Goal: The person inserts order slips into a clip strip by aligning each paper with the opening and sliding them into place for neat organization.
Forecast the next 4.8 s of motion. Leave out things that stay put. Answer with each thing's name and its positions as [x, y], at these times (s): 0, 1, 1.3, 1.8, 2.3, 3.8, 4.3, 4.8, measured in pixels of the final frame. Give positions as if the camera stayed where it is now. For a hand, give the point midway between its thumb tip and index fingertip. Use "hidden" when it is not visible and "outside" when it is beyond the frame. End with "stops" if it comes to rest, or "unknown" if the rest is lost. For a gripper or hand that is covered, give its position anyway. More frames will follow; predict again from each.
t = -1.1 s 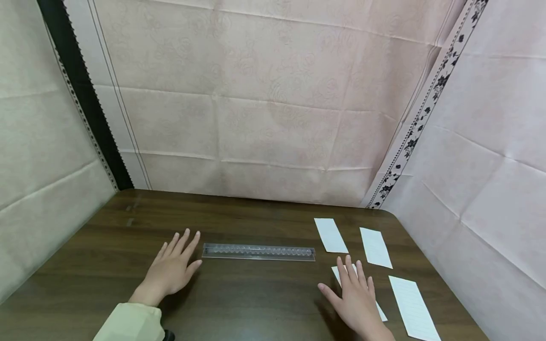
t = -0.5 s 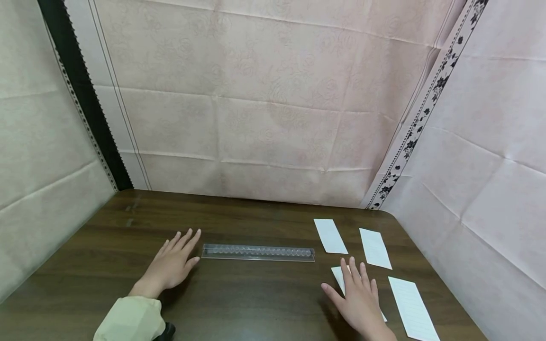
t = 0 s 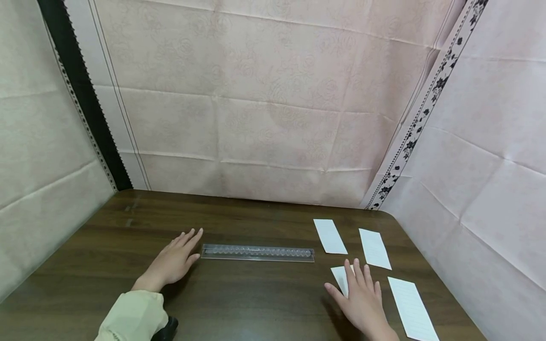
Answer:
white paper order slip: [355, 292] [355, 292] [355, 292] [355, 292] [356, 292] [347, 281] [340, 278] [330, 273]
right hand: [335, 272] [346, 274] [356, 282] [356, 294] [355, 294] [344, 281] [338, 281] [328, 278]

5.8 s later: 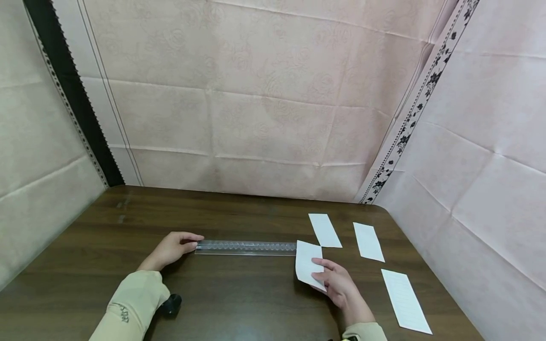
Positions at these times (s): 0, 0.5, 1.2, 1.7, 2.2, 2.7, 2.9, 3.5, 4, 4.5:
white paper order slip: [310, 265] [303, 263] [292, 263] [286, 263] [278, 263] [270, 263] [267, 264] [262, 266] [257, 266] [248, 269]
right hand: [309, 268] [302, 267] [291, 267] [285, 268] [277, 268] [270, 268] [266, 269] [261, 271] [256, 272] [248, 275]

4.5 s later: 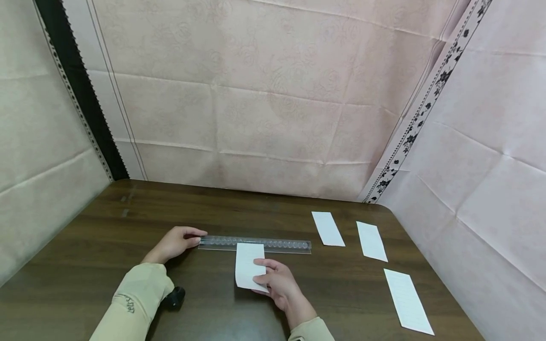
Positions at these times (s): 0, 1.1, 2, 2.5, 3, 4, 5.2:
white paper order slip: [251, 266] [239, 268] [226, 269] [217, 269] [214, 268] [210, 260] [215, 256]
right hand: [251, 271] [240, 273] [226, 274] [217, 274] [213, 272] [210, 266] [214, 264]

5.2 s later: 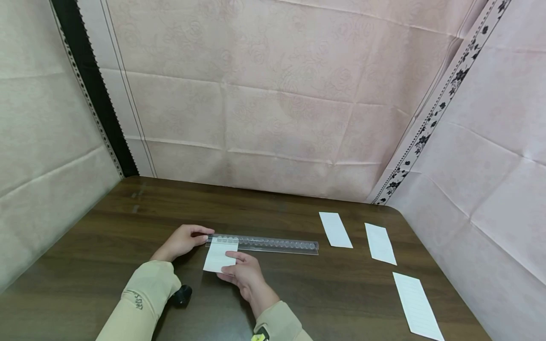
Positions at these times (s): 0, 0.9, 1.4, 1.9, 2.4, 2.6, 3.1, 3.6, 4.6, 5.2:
white paper order slip: [222, 255] [226, 256] [230, 256] [234, 256] [238, 256] [239, 256] [243, 258] [246, 258] [253, 258] [257, 258]
right hand: [221, 263] [226, 263] [229, 263] [233, 263] [238, 264] [239, 264] [243, 264] [247, 264] [253, 265] [257, 265]

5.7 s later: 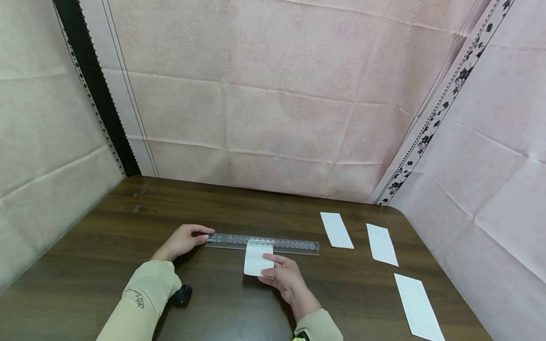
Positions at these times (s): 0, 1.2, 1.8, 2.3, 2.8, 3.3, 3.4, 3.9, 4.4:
white paper order slip: [259, 259] [268, 259] [274, 259] [277, 260] [280, 259] [284, 259] [285, 259] [286, 260] [291, 260]
right hand: [260, 266] [269, 266] [275, 266] [277, 267] [281, 266] [285, 266] [286, 267] [287, 267] [291, 268]

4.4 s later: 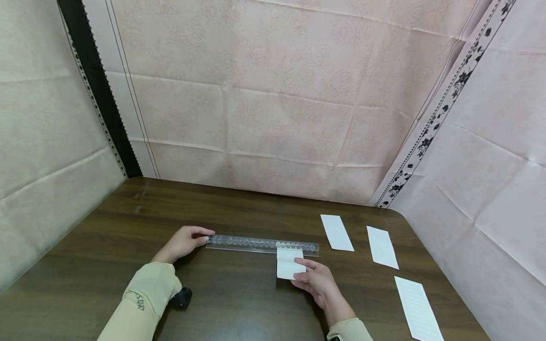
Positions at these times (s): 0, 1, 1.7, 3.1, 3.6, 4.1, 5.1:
white paper order slip: [291, 261] [301, 262] [305, 263] [308, 272] stops
right hand: [291, 269] [302, 271] [306, 270] [329, 267] [339, 262] [347, 255] [347, 242]

